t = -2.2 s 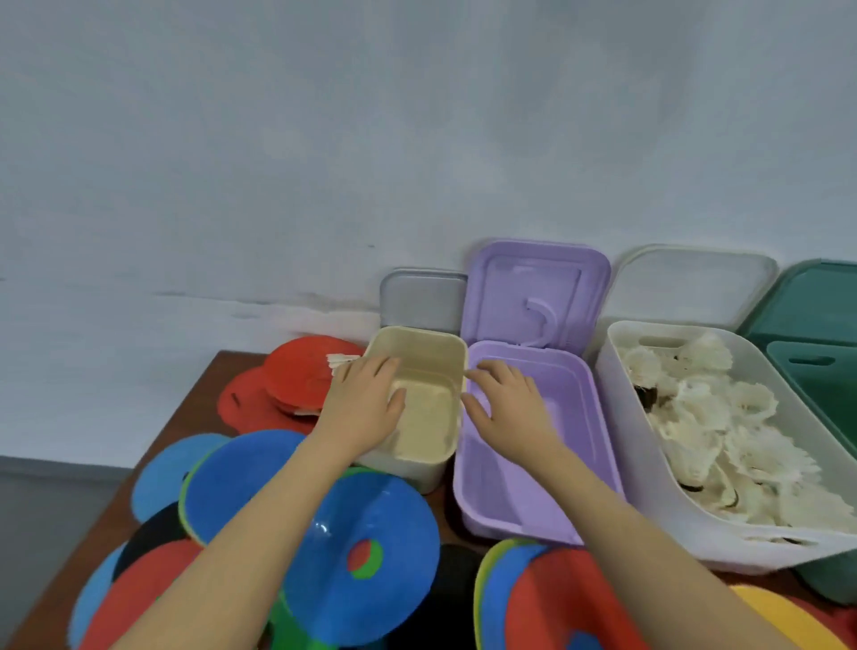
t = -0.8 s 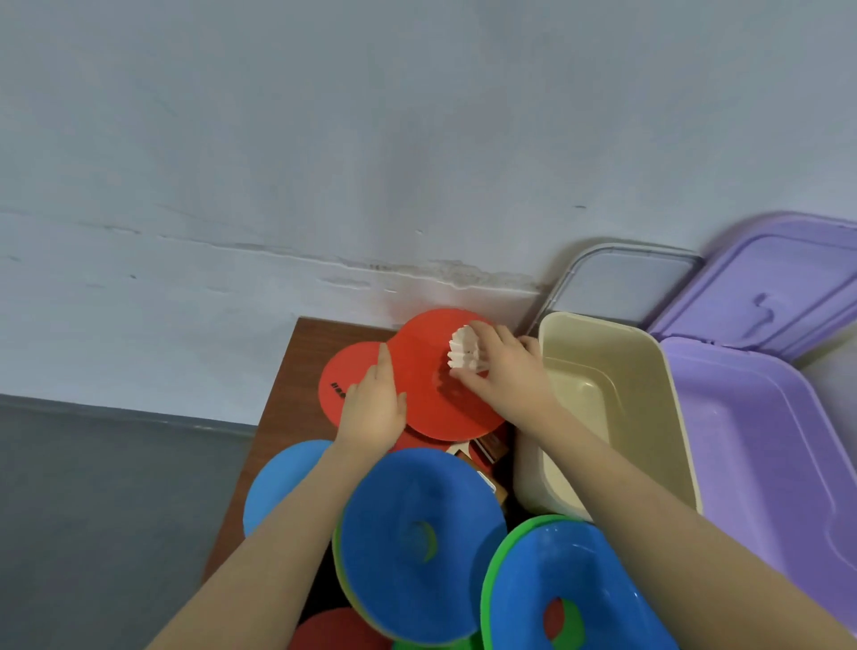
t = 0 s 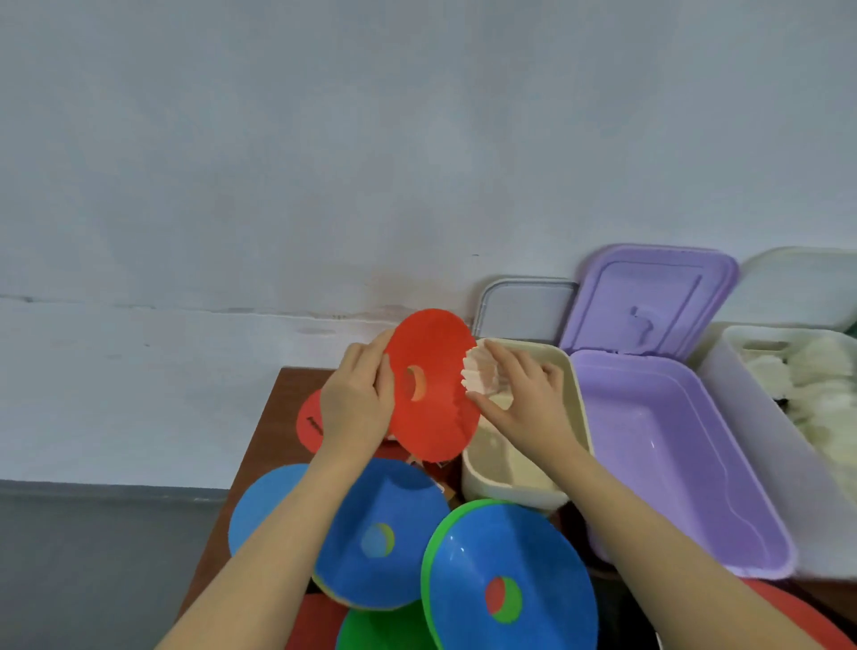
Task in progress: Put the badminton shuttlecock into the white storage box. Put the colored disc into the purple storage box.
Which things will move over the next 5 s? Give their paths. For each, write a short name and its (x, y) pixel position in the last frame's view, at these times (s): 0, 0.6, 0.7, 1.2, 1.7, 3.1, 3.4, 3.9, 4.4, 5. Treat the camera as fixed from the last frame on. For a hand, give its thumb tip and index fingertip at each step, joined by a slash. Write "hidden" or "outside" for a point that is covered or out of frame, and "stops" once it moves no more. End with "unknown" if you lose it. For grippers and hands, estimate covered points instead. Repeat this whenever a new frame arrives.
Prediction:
white shuttlecock: (482, 371) (738, 383) (783, 401) (853, 474) stops
red disc cone: (431, 385) (665, 390) (699, 407) (668, 472) (635, 466) stops
left hand: (385, 355)/(392, 328) (661, 356)/(660, 328) (706, 377)/(700, 350) (733, 444)/(704, 420) outside outside outside outside outside outside
right hand: (470, 388)/(485, 339) (754, 413)/(756, 353) (809, 432)/(808, 369) outside outside outside outside outside outside outside

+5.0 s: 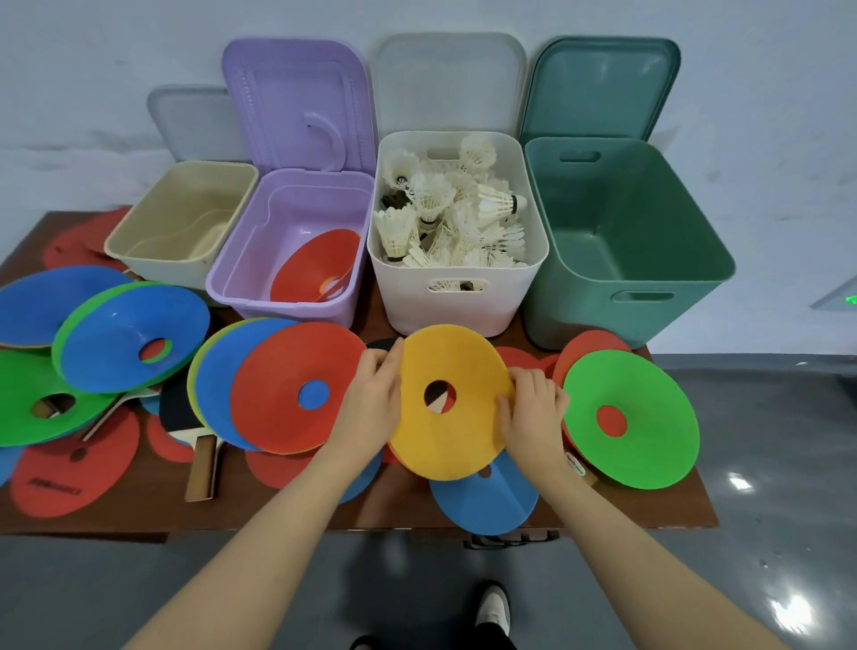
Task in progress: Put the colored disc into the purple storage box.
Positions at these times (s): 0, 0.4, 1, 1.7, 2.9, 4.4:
yellow disc cone: (446, 401) (412, 337) (294, 235) (293, 284) stops
green disc cone: (629, 418) (629, 418) (629, 418) (629, 418) (557, 406) (331, 385)
left hand: (397, 377)/(398, 336) (348, 322)/(337, 278) (218, 216)/(211, 171) (302, 215)/(307, 192) (511, 376)/(512, 338) (276, 381)/(255, 338)
right hand: (503, 398)/(505, 377) (477, 317)/(470, 275) (326, 200)/(316, 166) (395, 220)/(392, 206) (649, 402)/(637, 385) (377, 372)/(376, 349)

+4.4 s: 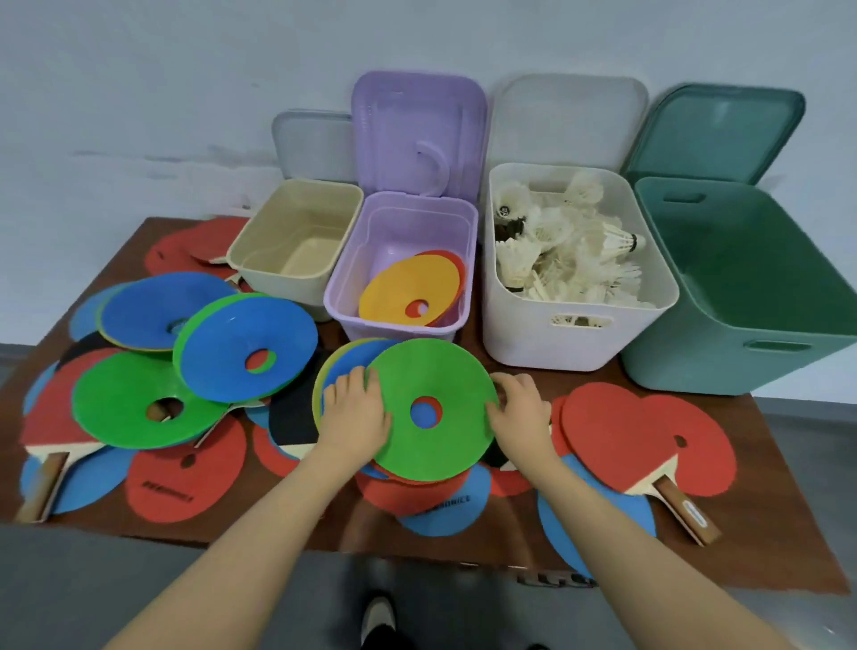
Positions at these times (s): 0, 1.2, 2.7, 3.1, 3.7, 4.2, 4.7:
green disc cone: (428, 409) (391, 329) (320, 269) stops
blue and yellow stacked disc cones: (343, 371) (343, 371) (382, 407) (371, 399) (387, 272) (405, 269) (406, 269)
left hand: (392, 403)/(372, 359) (345, 303)/(340, 253) (333, 377)/(326, 345) (311, 377)/(315, 345) (321, 266)/(319, 223) (365, 243)/(362, 212) (252, 258)/(259, 234)
right hand: (491, 402)/(487, 378) (454, 313)/(451, 272) (425, 408)/(451, 390) (424, 407)/(428, 398) (436, 268)/(445, 232) (436, 252)/(448, 219) (358, 268)/(366, 254)

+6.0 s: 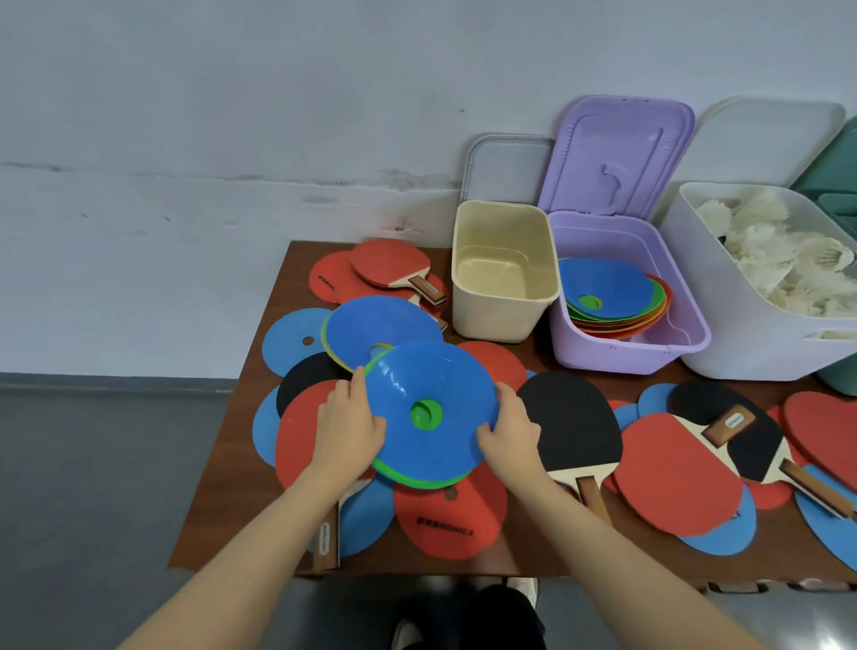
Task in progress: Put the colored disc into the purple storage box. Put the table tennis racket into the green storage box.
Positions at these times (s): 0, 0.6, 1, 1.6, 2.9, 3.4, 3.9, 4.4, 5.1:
blue and green stacked disc cones: (428, 410) (424, 428) (453, 400) (381, 323) (517, 279) (613, 253) (601, 271) stops
green disc cone: (422, 480) (425, 507) (448, 489) (380, 377) (516, 341) (640, 292) hidden hidden hidden
blue and yellow stacked disc cones: (378, 330) (378, 330) (378, 330) (378, 330) (514, 348) (634, 302) hidden hidden hidden
left hand: (373, 411)/(361, 363) (374, 412)/(373, 367) (405, 383)/(394, 339) (336, 307)/(325, 283) (471, 264)/(458, 224) (590, 235)/(576, 202) (591, 271)/(582, 247) (645, 356)/(638, 332) (818, 434)/(788, 397)
right hand: (489, 429)/(486, 389) (479, 437)/(483, 406) (516, 408)/(524, 375) (428, 329)/(433, 300) (590, 287)/(599, 252) (696, 246)/(693, 214) (661, 282)/(657, 265) (732, 365)/(717, 350) outside

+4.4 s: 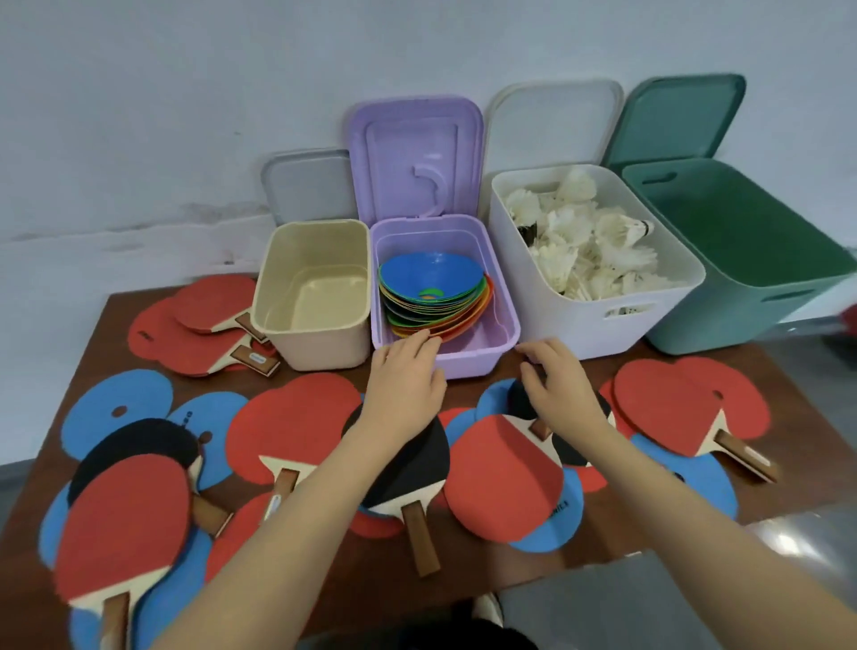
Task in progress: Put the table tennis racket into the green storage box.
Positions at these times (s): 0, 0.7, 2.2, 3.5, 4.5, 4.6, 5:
red table tennis racket: (668, 406) (668, 406) (676, 401) (722, 392) (734, 391) (737, 389) (742, 392)
red table tennis racket: (502, 477) (502, 477) (491, 477) (563, 432) (573, 407) (572, 406) (576, 417)
left hand: (435, 374)/(435, 346) (628, 411)/(605, 378) (564, 431)/(560, 400) (625, 431)/(554, 427) (654, 411)/(569, 389) (655, 411)/(570, 388) (648, 455)/(585, 395)
right hand: (528, 364)/(515, 350) (687, 435)/(689, 383) (674, 449)/(679, 408) (707, 439)/(703, 398) (705, 435)/(711, 402) stops

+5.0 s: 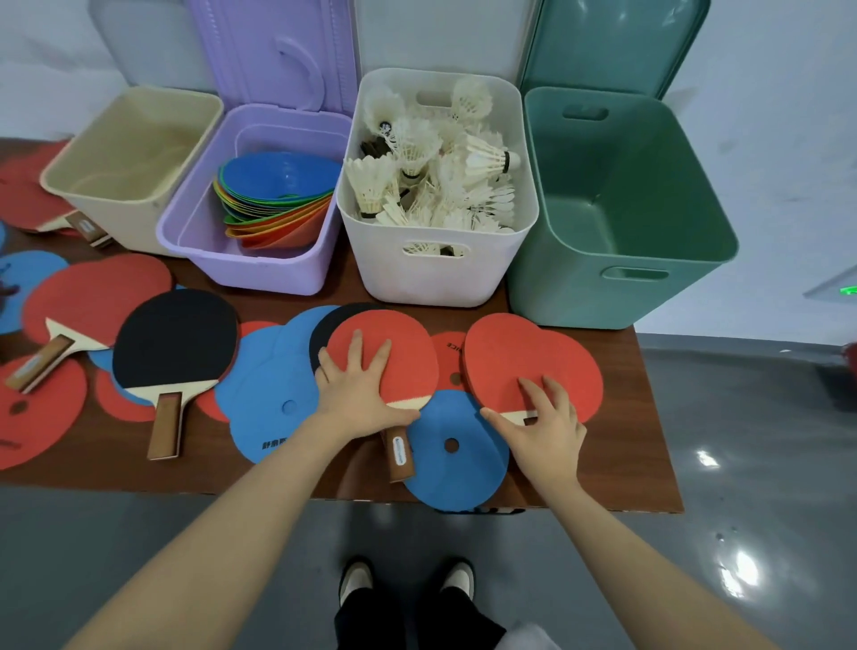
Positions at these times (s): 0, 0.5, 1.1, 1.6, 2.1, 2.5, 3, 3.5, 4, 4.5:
red table tennis racket: (509, 365) (495, 370) (543, 206) (642, 89) (648, 149) (648, 149) (648, 149) hidden hidden hidden
red table tennis racket: (383, 359) (372, 363) (399, 205) (479, 75) (554, 88) (586, 159) (584, 222) stops
black table tennis racket: (327, 331) (327, 331) (327, 331) (327, 331) (327, 331) (327, 331) (327, 331) (327, 331) (327, 331) (303, 320)
left hand: (418, 411)/(387, 337) (410, 415)/(380, 349) (430, 295)/(404, 203) (529, 135)/(492, 58) (599, 136)/(569, 73) (634, 196)/(594, 137) (593, 154)/(592, 111) (433, 224)/(430, 203) (331, 362)/(336, 322) (340, 353)/(342, 320)
right hand: (485, 407)/(520, 376) (473, 417)/(514, 379) (518, 295)/(573, 245) (579, 184)/(615, 152) (632, 108)/(632, 88) (644, 154)/(639, 146) (636, 169)/(631, 157) (508, 221)/(501, 209) (388, 374)/(406, 339) (341, 414)/(371, 351)

